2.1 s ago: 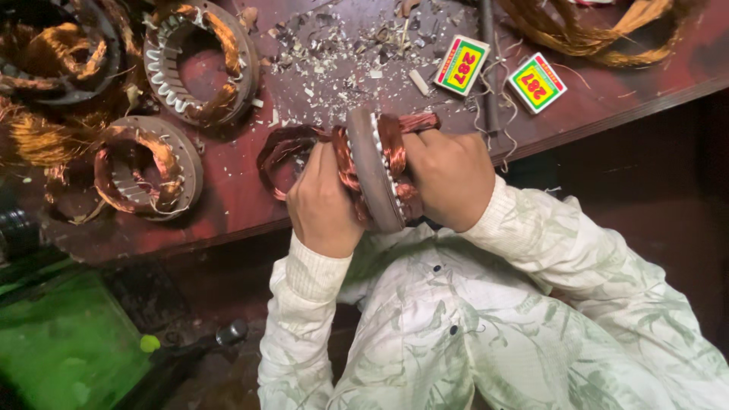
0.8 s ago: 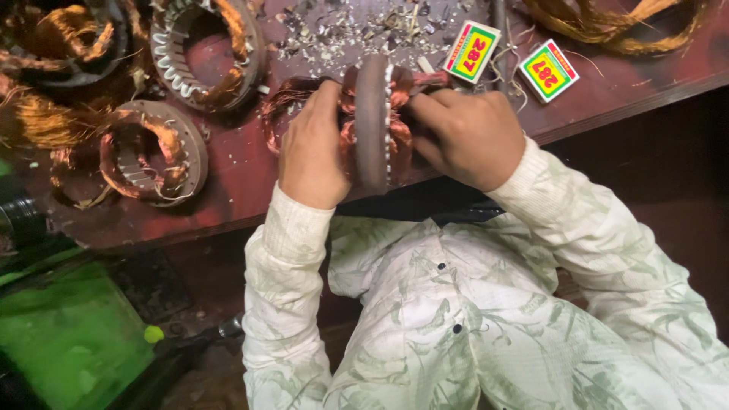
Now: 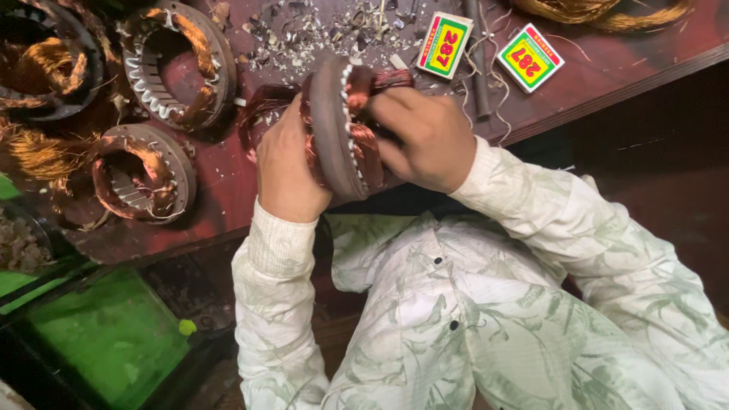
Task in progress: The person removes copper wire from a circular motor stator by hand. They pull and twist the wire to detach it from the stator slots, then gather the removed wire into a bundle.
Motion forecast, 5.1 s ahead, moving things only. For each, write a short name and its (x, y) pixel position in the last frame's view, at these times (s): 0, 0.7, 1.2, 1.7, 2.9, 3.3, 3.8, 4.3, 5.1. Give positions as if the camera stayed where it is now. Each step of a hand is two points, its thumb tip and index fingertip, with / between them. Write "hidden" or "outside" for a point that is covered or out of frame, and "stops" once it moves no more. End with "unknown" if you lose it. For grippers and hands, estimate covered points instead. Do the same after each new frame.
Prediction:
grey stator ring with reddish copper windings: (339, 129) (348, 137) (353, 136) (360, 130) (358, 129) (363, 139) (346, 139) (346, 130) (329, 127)
reddish copper wire coil loop: (325, 112) (327, 118) (336, 118) (360, 124) (357, 130) (364, 132) (360, 129) (375, 129) (372, 135)
left hand: (344, 141)/(323, 92) (328, 151)/(311, 99) (318, 152)/(312, 100) (317, 182)/(307, 158) (325, 182)/(321, 171) (302, 213)/(229, 134) (360, 157)/(305, 106) (364, 148)/(308, 88) (333, 129)/(291, 93)
right hand: (374, 140)/(369, 104) (392, 148)/(384, 117) (390, 148)/(387, 124) (419, 143)/(410, 123) (387, 162)/(385, 116) (386, 182)/(368, 170) (375, 185)/(366, 156) (391, 130)/(392, 74) (397, 142)/(407, 130)

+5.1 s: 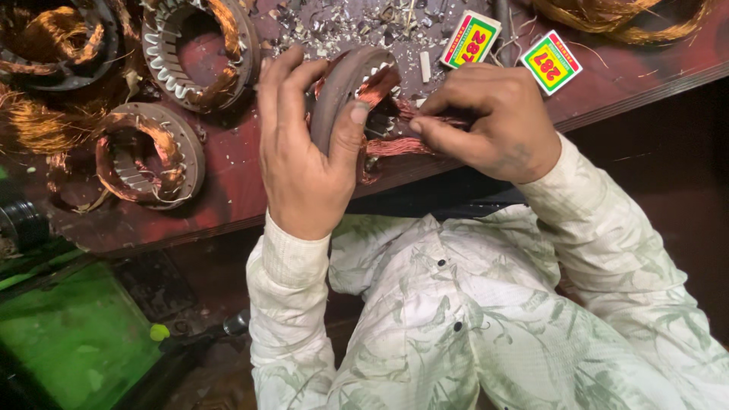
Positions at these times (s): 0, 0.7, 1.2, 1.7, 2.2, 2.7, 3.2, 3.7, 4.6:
grey stator ring with reddish copper windings: (354, 108) (350, 107) (348, 112) (341, 115) (345, 127) (340, 111) (327, 99) (325, 116) (325, 116)
reddish copper wire coil loop: (393, 123) (384, 111) (387, 118) (386, 123) (389, 130) (400, 123) (414, 92) (382, 164) (456, 256)
left hand: (362, 109)/(318, 72) (365, 117)/(311, 83) (340, 114)/(313, 91) (314, 112)/(298, 92) (261, 120)/(305, 98) (261, 139)/(294, 93) (286, 107)/(274, 82) (258, 218)/(250, 124) (415, 345)/(388, 377)
right hand: (418, 131)/(427, 121) (386, 170)/(375, 136) (382, 146)/(376, 120) (380, 170)/(399, 125) (382, 169)/(408, 148) (407, 152)/(425, 153) (431, 161)/(451, 137) (401, 279)/(422, 148) (456, 224)/(425, 206)

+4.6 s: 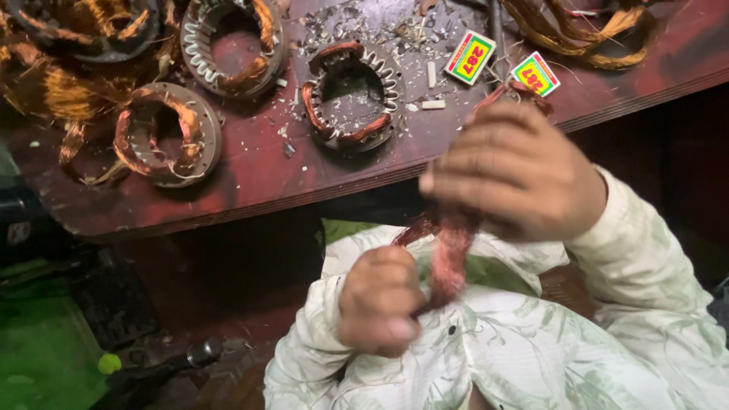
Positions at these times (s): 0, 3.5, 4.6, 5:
reddish copper wire coil loop: (461, 216) (411, 125) (353, 191) (379, 216)
left hand: (422, 310)/(405, 322) (388, 290)/(410, 214) (266, 254)/(277, 215) (367, 226)/(350, 186)

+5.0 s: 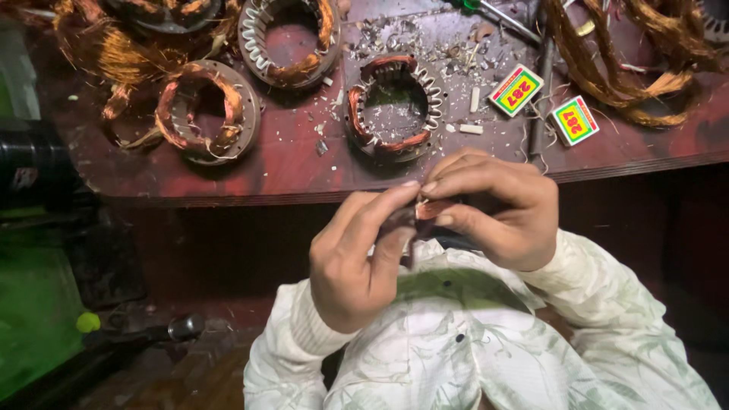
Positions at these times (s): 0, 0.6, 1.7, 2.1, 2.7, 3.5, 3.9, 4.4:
reddish copper wire coil loop: (419, 219) (424, 229) (421, 236) (425, 234) (430, 231) (440, 228) (431, 233) (432, 219)
left hand: (408, 226)/(399, 184) (411, 248)/(413, 223) (374, 208)/(376, 196) (415, 217)/(399, 201) (417, 236)/(417, 225) (423, 236)/(443, 223) (430, 239)/(437, 234) (422, 226)/(437, 212)
right hand: (441, 221)/(437, 194) (460, 231)/(449, 227) (445, 230)/(430, 231) (447, 217)/(428, 219) (443, 204)/(429, 208) (448, 188)/(430, 193) (438, 191)/(423, 196) (445, 181)/(432, 180)

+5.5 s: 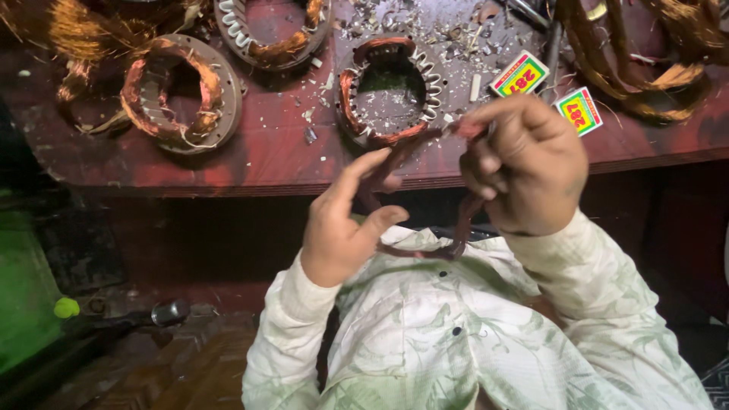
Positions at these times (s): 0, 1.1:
reddish copper wire coil loop: (421, 191) (403, 174)
left hand: (400, 211)/(381, 157) (348, 167)/(303, 146)
right hand: (514, 118)/(477, 131) (500, 220)/(483, 213)

